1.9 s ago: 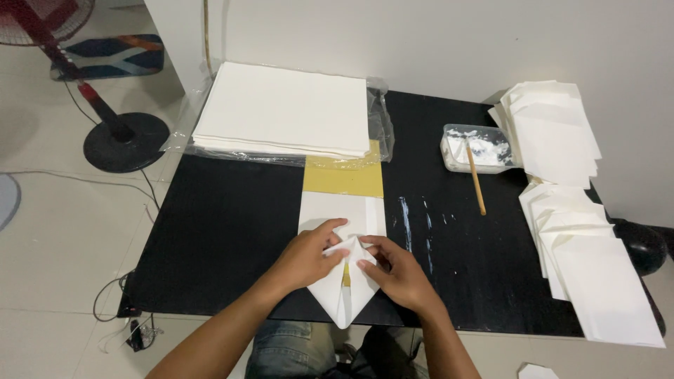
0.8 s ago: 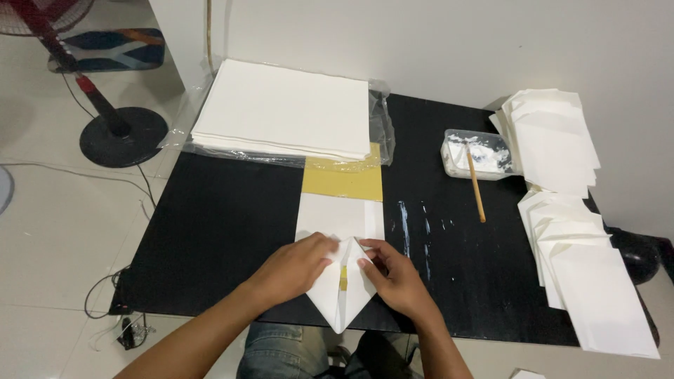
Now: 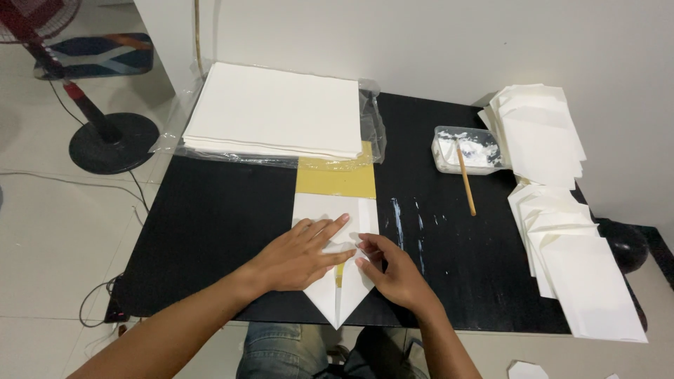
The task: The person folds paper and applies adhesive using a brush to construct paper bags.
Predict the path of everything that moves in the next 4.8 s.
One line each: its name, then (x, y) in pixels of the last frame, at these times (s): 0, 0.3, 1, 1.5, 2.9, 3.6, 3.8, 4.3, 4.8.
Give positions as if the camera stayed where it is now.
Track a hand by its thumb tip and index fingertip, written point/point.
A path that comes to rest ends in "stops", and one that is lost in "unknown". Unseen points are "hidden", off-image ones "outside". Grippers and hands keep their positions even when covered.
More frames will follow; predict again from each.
left hand: (331, 265)/(352, 252) (318, 265)/(350, 260) (325, 275)/(337, 245) (326, 277)/(338, 234) (337, 316)/(335, 223) (326, 254)/(329, 257) (325, 261)/(330, 264) (334, 330)/(343, 279) (332, 322)/(333, 315)
right hand: (360, 261)/(359, 238) (359, 262)/(357, 236) (351, 271)/(343, 241) (352, 271)/(343, 242) (347, 297)/(351, 227) (356, 262)/(354, 255) (353, 270)/(354, 265) (349, 301)/(339, 280) (354, 334)/(342, 315)

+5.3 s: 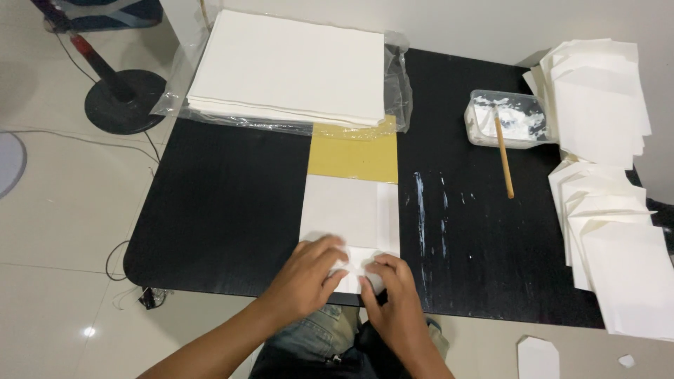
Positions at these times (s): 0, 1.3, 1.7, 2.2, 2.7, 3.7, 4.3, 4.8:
wooden glue brush: (503, 152) (503, 152) (467, 124) (519, 96) (590, 58) (422, 106) (405, 129) (436, 106)
left hand: (345, 273)/(346, 263) (347, 239)/(338, 228) (338, 245)/(330, 231) (341, 243)/(327, 230) (341, 241)/(327, 229) (344, 223)/(342, 223) (342, 218)/(343, 222) (345, 219)/(333, 221)
right hand: (361, 282)/(367, 268) (502, 121)/(508, 111) (476, 155)/(457, 123) (486, 95)/(470, 94) (560, 72)/(554, 93) (387, 156)/(396, 156) (373, 166)/(382, 160) (412, 151)/(407, 152)

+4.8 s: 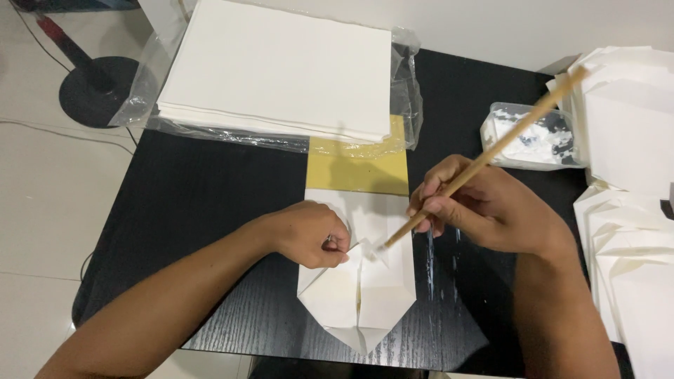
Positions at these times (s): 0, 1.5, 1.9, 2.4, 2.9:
wooden glue brush: (479, 163) (479, 186) (462, 185) (453, 197) (461, 203)
right hand: (432, 202)/(425, 201) (426, 224)/(416, 228) (418, 218)/(408, 226) (415, 238)/(412, 237) (408, 244)/(411, 243)

